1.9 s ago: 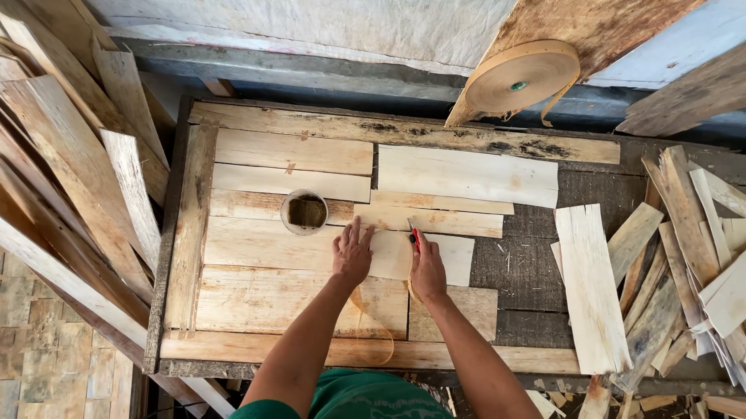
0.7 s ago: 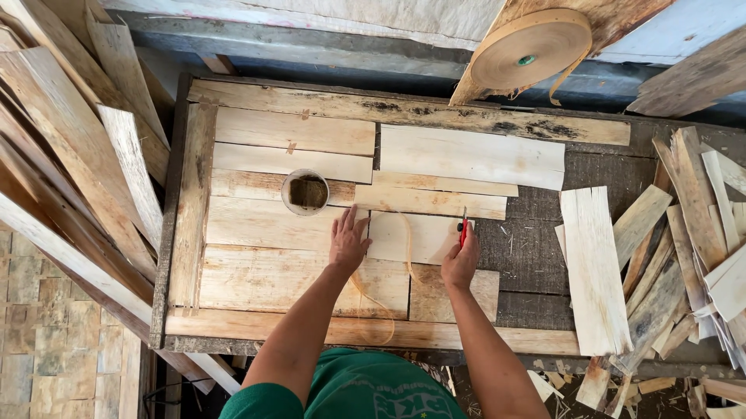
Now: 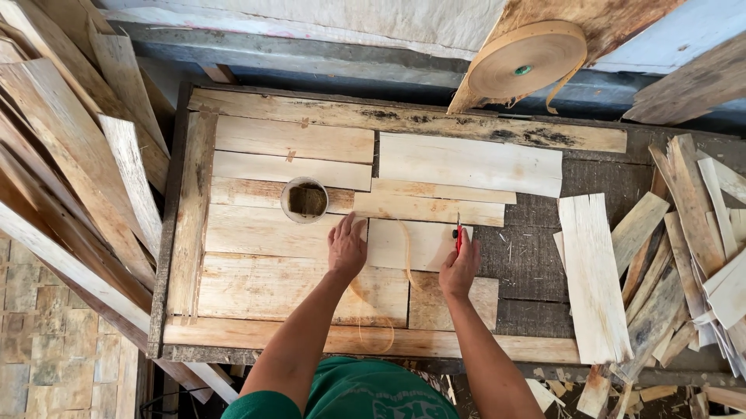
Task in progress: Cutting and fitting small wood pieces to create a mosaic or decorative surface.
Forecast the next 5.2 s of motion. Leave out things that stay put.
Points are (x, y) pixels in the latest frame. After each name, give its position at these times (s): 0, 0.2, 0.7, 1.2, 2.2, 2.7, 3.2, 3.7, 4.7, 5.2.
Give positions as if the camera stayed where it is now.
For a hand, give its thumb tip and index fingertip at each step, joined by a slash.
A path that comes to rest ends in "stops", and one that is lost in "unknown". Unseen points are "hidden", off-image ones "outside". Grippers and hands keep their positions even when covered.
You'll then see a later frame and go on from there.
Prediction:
red utility knife: (459, 236) (450, 225) (431, 180) (425, 177) (426, 179) (423, 178) (422, 178) (423, 177) (438, 203) (434, 221)
left hand: (361, 241)/(363, 221) (362, 231)/(363, 206) (379, 204)/(379, 182) (381, 205)/(382, 182) (381, 204)/(380, 178) (381, 206)/(379, 177) (382, 205)/(378, 176) (383, 203)/(379, 177) (386, 217)/(379, 195) (385, 224)/(382, 203)
right hand: (454, 249)/(464, 230) (448, 238)/(457, 216) (431, 197)/(437, 172) (426, 194)/(431, 169) (428, 197)/(433, 172) (424, 196)/(429, 170) (423, 197)/(428, 170) (424, 197)/(428, 170) (439, 220)/(443, 196) (439, 238)/(440, 214)

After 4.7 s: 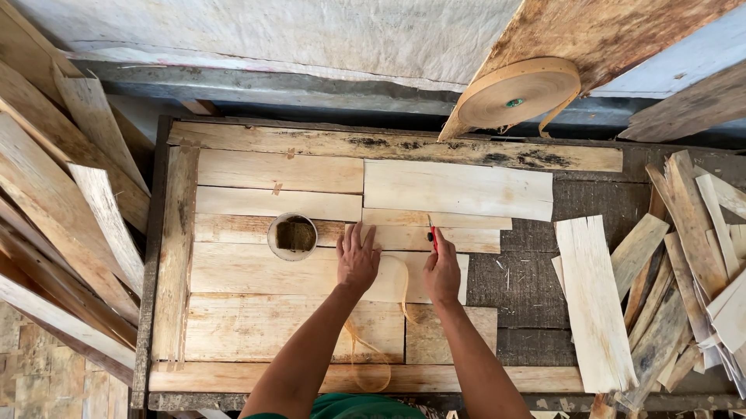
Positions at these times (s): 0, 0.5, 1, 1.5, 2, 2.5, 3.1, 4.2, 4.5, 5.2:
red utility knife: (432, 234) (430, 252) (430, 255) (430, 256) (431, 253) (414, 239) (428, 229) (381, 227) stops
left hand: (379, 249)/(372, 226) (379, 255)/(375, 233) (380, 253)/(372, 228) (378, 252)/(368, 225) (368, 241)/(367, 226) (367, 216)/(357, 211) (367, 215)/(360, 211) (367, 218)/(353, 209) stops
right hand: (435, 252)/(437, 227) (435, 270)/(435, 245) (436, 274)/(435, 248) (437, 274)/(437, 249) (438, 270)/(436, 245) (419, 253)/(415, 229) (433, 246)/(434, 222) (389, 231)/(379, 220) stops

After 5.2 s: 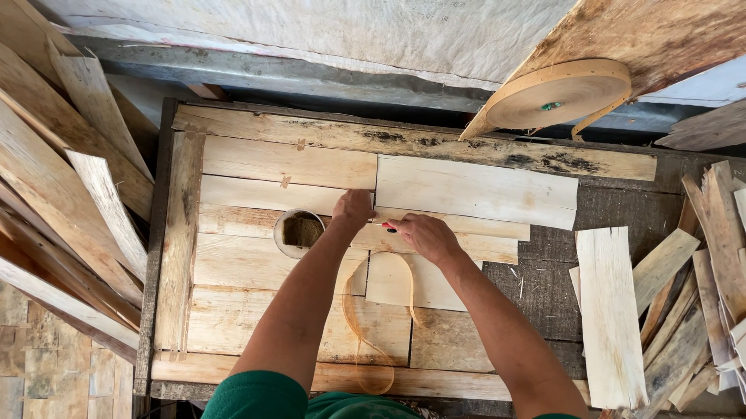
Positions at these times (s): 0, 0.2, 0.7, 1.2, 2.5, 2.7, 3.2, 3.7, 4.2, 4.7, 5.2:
red utility knife: (390, 226) (390, 225) (389, 227) (388, 226) (392, 229) (392, 229) (393, 228) (398, 229) (407, 231) (401, 234) (413, 233)
left hand: (379, 217)/(366, 205) (378, 220)/(366, 206) (376, 220)/(365, 208) (376, 220)/(366, 208) (374, 222)/(366, 206) (374, 221)/(364, 208) (373, 227)/(362, 207) (373, 223)/(363, 206) (375, 224)/(363, 206) (371, 230)/(363, 212) (370, 227)/(368, 225)
right hand: (402, 233)/(389, 221) (402, 231)/(389, 220) (401, 233)/(387, 222) (400, 233)/(387, 222) (411, 230)/(391, 221) (408, 233)/(391, 223) (410, 236)/(393, 223) (419, 239)/(398, 223) (432, 243)/(409, 224) (414, 247)/(403, 226) (417, 243)/(415, 225)

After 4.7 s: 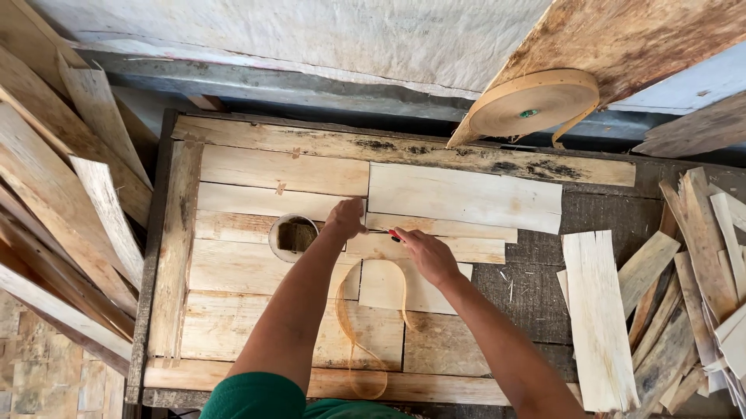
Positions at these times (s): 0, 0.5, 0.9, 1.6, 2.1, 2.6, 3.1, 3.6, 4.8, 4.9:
red utility knife: (395, 235) (407, 234) (408, 233) (408, 232) (409, 234) (432, 247) (444, 241) (444, 242) (426, 247) (416, 249)
left hand: (367, 234)/(359, 216) (365, 230)/(363, 228) (368, 228)/(367, 226) (364, 230)/(363, 230) (366, 228)/(365, 225) (381, 268)/(378, 260) (373, 256)/(368, 229) (375, 255)/(368, 226) (359, 260)/(350, 237) (360, 264)/(345, 238)
right hand: (408, 248)/(397, 228) (410, 244)/(409, 227) (411, 243)/(410, 227) (412, 242)/(411, 227) (412, 243)/(411, 227) (432, 258)/(434, 246) (447, 259)/(450, 234) (446, 261)/(449, 236) (424, 259)/(434, 237) (414, 261)/(422, 237)

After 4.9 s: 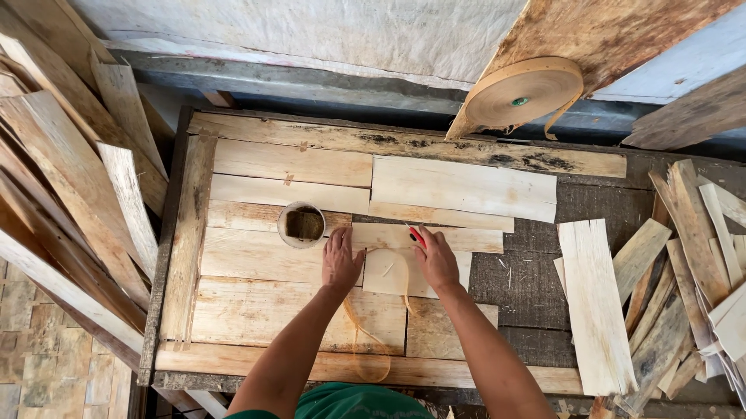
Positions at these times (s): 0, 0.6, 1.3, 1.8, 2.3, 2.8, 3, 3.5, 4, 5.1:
red utility knife: (417, 236) (406, 234) (402, 232) (402, 235) (402, 261) (409, 269) stops
left hand: (363, 251)/(349, 226) (352, 247)/(349, 230) stops
right hand: (415, 247)/(423, 224) (403, 248)/(411, 222) (400, 245)/(405, 221) (400, 245)/(409, 218) (404, 264)/(407, 260) (413, 240)/(415, 219) (417, 234)/(420, 228) (407, 249)/(415, 230) stops

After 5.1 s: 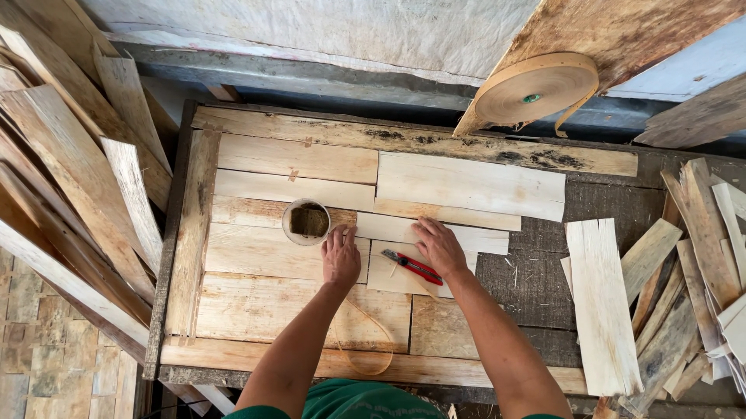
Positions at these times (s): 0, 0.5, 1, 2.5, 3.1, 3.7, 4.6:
red utility knife: (414, 267) (414, 267) (414, 267) (400, 259) (405, 251) (403, 215) (385, 197)
left hand: (355, 248)/(354, 227) (355, 248)/(354, 227) (356, 248)/(357, 226) (373, 232)/(370, 208) (374, 212)/(365, 184) (363, 216)/(368, 184) (364, 215)/(367, 185)
right hand: (416, 246)/(415, 225) (417, 244)/(415, 226) (416, 243)/(416, 224) (397, 265)/(401, 247) (401, 259)/(405, 247) (397, 222)/(408, 209) (389, 208)/(388, 187)

